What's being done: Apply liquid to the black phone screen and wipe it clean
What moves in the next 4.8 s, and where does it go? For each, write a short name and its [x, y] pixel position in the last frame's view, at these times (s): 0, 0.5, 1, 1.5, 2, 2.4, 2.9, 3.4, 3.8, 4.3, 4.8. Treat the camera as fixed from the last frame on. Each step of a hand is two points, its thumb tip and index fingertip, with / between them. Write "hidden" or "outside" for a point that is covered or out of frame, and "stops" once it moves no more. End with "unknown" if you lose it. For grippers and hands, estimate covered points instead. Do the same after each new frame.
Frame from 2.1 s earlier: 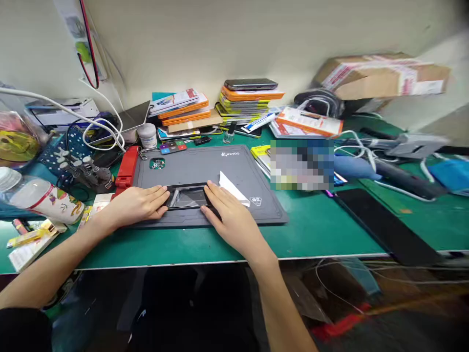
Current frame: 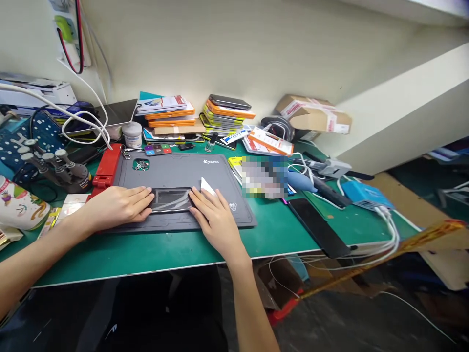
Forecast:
left hand: [149, 210]/[154, 199] [149, 210]/[156, 200] [153, 210]/[156, 196] [154, 208]/[147, 190] [155, 210]/[147, 192] [153, 209]/[154, 184] [153, 210]/[156, 183] [153, 210]/[157, 182] [152, 211]/[157, 183] [152, 219]/[159, 187] [152, 209]/[161, 181]
right hand: [192, 209]/[185, 192] [194, 208]/[188, 190] [198, 207]/[190, 191] [197, 207]/[189, 192] [196, 209]/[190, 192] [194, 209]/[189, 192] [195, 209]/[188, 191] [197, 208]/[189, 192] [196, 209]/[195, 189] [192, 215]/[191, 196] [196, 207]/[191, 191]

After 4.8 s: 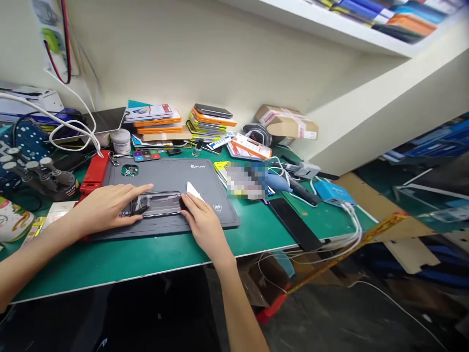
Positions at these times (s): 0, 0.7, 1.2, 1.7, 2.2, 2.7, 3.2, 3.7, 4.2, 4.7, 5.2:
left hand: [141, 213]/[150, 186] [143, 218]/[149, 184] [142, 217]/[148, 183] [139, 217]/[145, 183] [141, 219]/[149, 188] [137, 221]/[148, 205] [137, 217]/[149, 203] [139, 219]/[151, 204] stops
right hand: [183, 210]/[179, 194] [186, 210]/[180, 191] [186, 212]/[182, 196] [186, 210]/[180, 195] [222, 201]/[233, 180] [231, 198]/[237, 188] [215, 200]/[214, 185] [180, 216]/[175, 205] [184, 219]/[177, 207] [187, 218]/[180, 200] [188, 217]/[183, 202]

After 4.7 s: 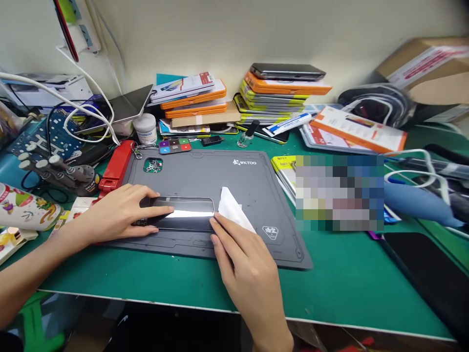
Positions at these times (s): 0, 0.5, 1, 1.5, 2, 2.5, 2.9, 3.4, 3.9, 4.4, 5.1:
right hand: [214, 240]/[206, 216] [217, 238]/[210, 218] [213, 238]/[208, 222] [210, 239]/[205, 226] [209, 241]/[202, 227] [206, 240]/[202, 226] [208, 234]/[215, 208] [207, 233]/[203, 211] [207, 236]/[203, 213] [209, 234]/[204, 214] [212, 235]/[208, 214]

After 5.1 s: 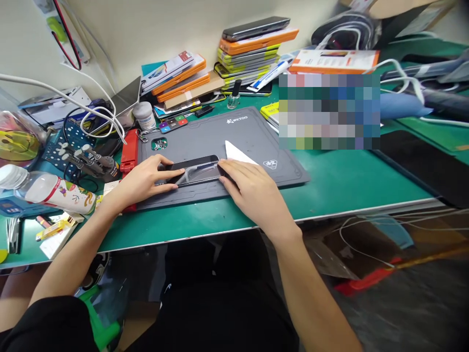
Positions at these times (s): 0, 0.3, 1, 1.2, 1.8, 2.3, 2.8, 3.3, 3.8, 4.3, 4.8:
white wipe: [236, 153] [236, 153] [236, 153] [236, 153] [236, 153] [236, 153] [236, 153] [236, 153] [236, 153] [236, 153] [228, 161]
left hand: [176, 186]/[186, 171] [177, 186]/[185, 170] [177, 186]/[185, 171] [176, 186]/[185, 171] [176, 186]/[185, 171] [176, 187]/[185, 171] [176, 187]/[185, 171] [177, 188]/[184, 172] [177, 189]/[184, 172] [178, 189]/[184, 172] [179, 191]/[178, 156]
right hand: [223, 178]/[215, 164] [224, 177]/[218, 163] [224, 175]/[215, 162] [225, 175]/[214, 162] [223, 177]/[214, 164] [223, 176]/[217, 166] [224, 177]/[218, 165] [223, 178]/[219, 166] [222, 179]/[218, 167] [222, 178]/[217, 166] [233, 170]/[229, 169]

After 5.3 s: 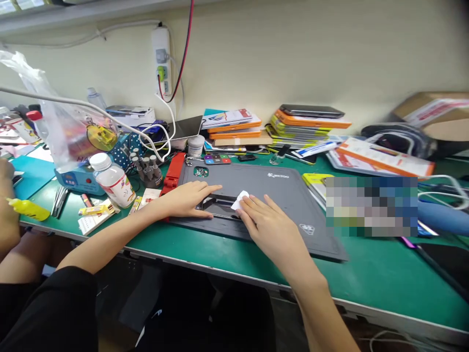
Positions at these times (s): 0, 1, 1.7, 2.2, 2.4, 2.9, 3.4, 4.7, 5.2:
white wipe: [240, 200] [244, 203] [247, 211] [251, 205] [253, 208] [239, 210] [234, 212] [223, 200] [230, 195]
left hand: [213, 218]/[221, 188] [214, 220]/[222, 192] [213, 219]/[221, 191] [214, 213]/[222, 186] [215, 214]/[222, 186] [207, 176]/[211, 174] [199, 175]/[184, 186] [203, 176]/[187, 187] [205, 176]/[188, 187]
right hand: [240, 211]/[237, 201] [245, 219]/[244, 204] [249, 228]/[246, 208] [247, 220]/[249, 203] [245, 224]/[249, 206] [218, 228]/[229, 207] [216, 229]/[227, 210] [204, 209]/[212, 197] [205, 204]/[219, 193]

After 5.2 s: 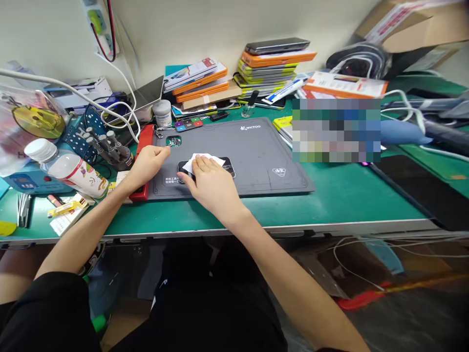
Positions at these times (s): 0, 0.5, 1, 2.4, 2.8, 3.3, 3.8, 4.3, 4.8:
black phone: [206, 169] [206, 169] [206, 169] [206, 169] [206, 169] [206, 169] [206, 168] [209, 168] [211, 161]
white wipe: [201, 162] [191, 164] [192, 171] [204, 158] [194, 154] [219, 150] [229, 132] stops
left hand: [171, 148]/[156, 164] [170, 148]/[155, 164] [169, 148]/[155, 164] [168, 143]/[155, 162] [168, 140]/[152, 159] [181, 157]/[178, 157] [196, 184]/[197, 161] [196, 179]/[198, 165] [194, 169]/[195, 164]
right hand: [178, 177]/[192, 162] [157, 178]/[179, 162] [170, 184]/[186, 166] [163, 180]/[194, 158] [159, 177]/[179, 152] [210, 161]/[212, 148] [213, 139]/[207, 144] [225, 171]/[209, 158] [229, 168]/[207, 156]

